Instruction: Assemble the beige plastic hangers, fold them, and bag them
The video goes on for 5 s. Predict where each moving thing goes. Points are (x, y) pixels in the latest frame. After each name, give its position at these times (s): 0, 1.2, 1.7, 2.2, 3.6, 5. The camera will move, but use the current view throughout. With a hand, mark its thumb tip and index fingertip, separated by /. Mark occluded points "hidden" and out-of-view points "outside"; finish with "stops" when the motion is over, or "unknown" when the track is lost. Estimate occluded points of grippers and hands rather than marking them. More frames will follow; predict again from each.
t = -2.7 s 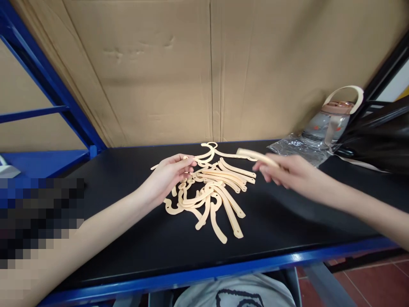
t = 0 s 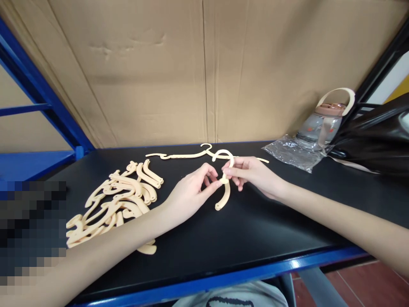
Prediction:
beige plastic hanger hook: (228, 159) (237, 150) (233, 154) (231, 157) (220, 174) (226, 160)
curved beige hanger arm: (224, 196) (215, 178) (204, 192) (207, 199) (228, 225) (196, 206)
left hand: (220, 181)/(217, 184) (218, 171)/(220, 185) (220, 177)/(225, 185) (222, 186)/(225, 185) (228, 191)/(227, 191) (223, 188)/(222, 197)
right hand: (223, 171)/(224, 173) (228, 164)/(230, 164) (226, 170)/(226, 169) (228, 162)/(221, 168) (222, 182)/(216, 186) (227, 169)/(223, 173)

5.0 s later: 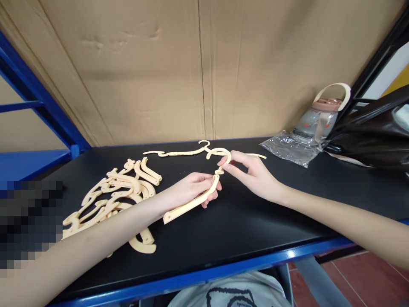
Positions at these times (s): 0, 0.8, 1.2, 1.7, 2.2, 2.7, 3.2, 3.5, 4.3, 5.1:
beige plastic hanger hook: (224, 156) (223, 162) (225, 157) (225, 160) (225, 163) (228, 160) (223, 160) (220, 164) (218, 172) (222, 166)
curved beige hanger arm: (194, 202) (194, 204) (194, 207) (192, 208) (192, 213) (215, 187) (209, 180) (207, 183) (192, 194) (195, 205)
left hand: (220, 183)/(220, 193) (220, 182)/(219, 191) (219, 185)/(220, 192) (221, 181)/(221, 196) (229, 198)/(223, 198) (218, 195)/(218, 191) (205, 183)/(206, 188) (199, 179)/(197, 180) (149, 166)/(150, 171) (131, 164)/(141, 170)
right hand: (224, 164)/(221, 169) (225, 167)/(219, 176) (226, 165)/(222, 175) (224, 169)/(223, 179) (224, 172)/(224, 172) (227, 165)/(225, 157) (225, 173)/(220, 171) (224, 181)/(220, 181) (222, 185)/(218, 187) (221, 183)/(223, 188)

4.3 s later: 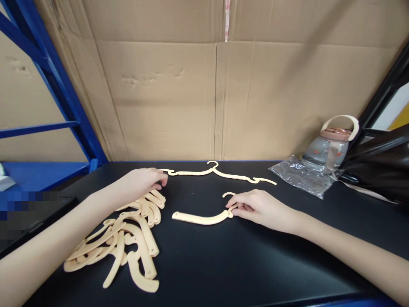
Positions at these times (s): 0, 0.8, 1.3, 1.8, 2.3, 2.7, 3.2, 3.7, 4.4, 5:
beige plastic hanger hook: (230, 198) (235, 193) (233, 197) (231, 198) (231, 199) (229, 200) (229, 200) (231, 199) (210, 166) (209, 167)
curved beige hanger arm: (202, 220) (205, 234) (200, 225) (199, 229) (200, 230) (201, 227) (201, 227) (209, 227) (203, 199) (197, 211)
curved beige hanger arm: hidden hidden hidden (170, 177) (212, 195) (239, 259) (242, 258) (245, 201) (246, 196) (250, 217)
left hand: (161, 184)/(161, 189) (145, 181)/(152, 187) (149, 185)/(154, 190) (171, 180)/(172, 184) (188, 193)/(206, 192) (223, 255)/(236, 250) (231, 270)/(244, 264) (221, 230)/(220, 214) (212, 205)/(203, 197) (215, 192)/(219, 197)
right hand: (233, 212)/(228, 214) (232, 209)/(234, 215) (232, 212)/(233, 219) (232, 212)/(231, 220) (231, 212)/(230, 219) (230, 206)/(228, 216) (228, 217)/(234, 227) (246, 180)/(256, 189) (237, 200)/(248, 201) (230, 237)/(245, 226)

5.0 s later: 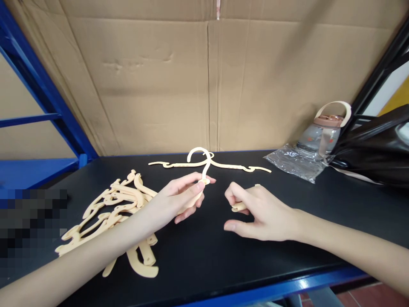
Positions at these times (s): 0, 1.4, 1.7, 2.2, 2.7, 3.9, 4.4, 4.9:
beige plastic hanger hook: (203, 156) (224, 179) (229, 182) (229, 191) (213, 197) (217, 199) (220, 195) (227, 179)
curved beige hanger arm: (192, 200) (200, 216) (195, 207) (196, 210) (197, 209) (203, 211) (197, 208) (199, 208)
curved beige hanger arm: (244, 203) (248, 188) (251, 193) (252, 202) (250, 202) (245, 213) (242, 205) (244, 190)
left hand: (209, 181)/(213, 186) (218, 204)/(218, 220) (220, 212)/(220, 218) (219, 219)/(215, 226) (215, 218)/(212, 223) (211, 211)/(214, 213) (210, 210)/(214, 211) (214, 206)/(222, 199)
right hand: (225, 223)/(239, 211) (226, 205)/(224, 207) (227, 210)/(226, 214) (225, 216)/(225, 220) (225, 214)/(224, 219) (225, 210)/(229, 212) (226, 205)/(226, 207) (227, 196)/(232, 192)

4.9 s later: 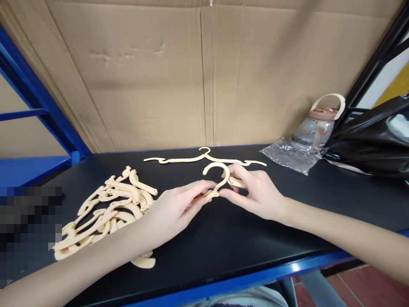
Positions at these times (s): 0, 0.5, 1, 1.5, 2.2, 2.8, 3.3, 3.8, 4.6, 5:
beige plastic hanger hook: (222, 172) (216, 166) (206, 165) (209, 170) (217, 178) (214, 168) (226, 164) (224, 169) (228, 170) (229, 170)
curved beige hanger arm: (195, 201) (197, 204) (193, 204) (198, 204) hidden hidden (172, 193) (170, 191) (178, 189) (179, 190)
curved beige hanger arm: (238, 182) (240, 186) (233, 189) (239, 187) (242, 200) (240, 191) (247, 178) (244, 175) (243, 181) (243, 181)
left hand: (209, 199)/(217, 192) (212, 191)/(215, 185) (209, 187)/(206, 193) (212, 191)/(209, 199) (210, 200)/(203, 216) (207, 192)/(200, 208) (215, 187)/(208, 198) (212, 193)/(210, 201) (207, 190)/(213, 199) (209, 193)/(212, 202)
right hand: (222, 188)/(227, 184) (218, 198)/(215, 197) (217, 203)/(215, 198) (219, 201)/(224, 202) (216, 210)/(219, 210) (216, 213)/(222, 210) (222, 200)/(227, 203) (224, 190)/(223, 193) (223, 190)/(223, 188) (223, 192)/(225, 192)

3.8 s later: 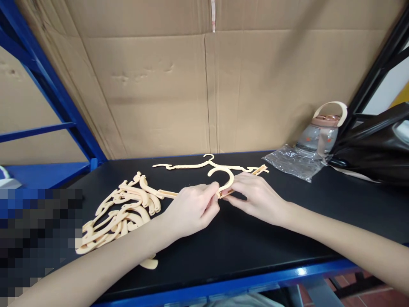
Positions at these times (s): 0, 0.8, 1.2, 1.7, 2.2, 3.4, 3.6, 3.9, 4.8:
beige plastic hanger hook: (226, 176) (230, 176) (231, 177) (235, 182) (234, 181) (230, 173) (221, 172) (221, 170) (226, 173)
curved beige hanger arm: (176, 195) (183, 194) stops
left hand: (214, 198)/(212, 206) (210, 195)/(215, 204) (211, 198)/(215, 207) (212, 199)/(217, 210) (208, 201)/(217, 210) (221, 191)/(221, 205) (223, 193)/(224, 201) (221, 191)/(223, 199) (220, 192)/(220, 204)

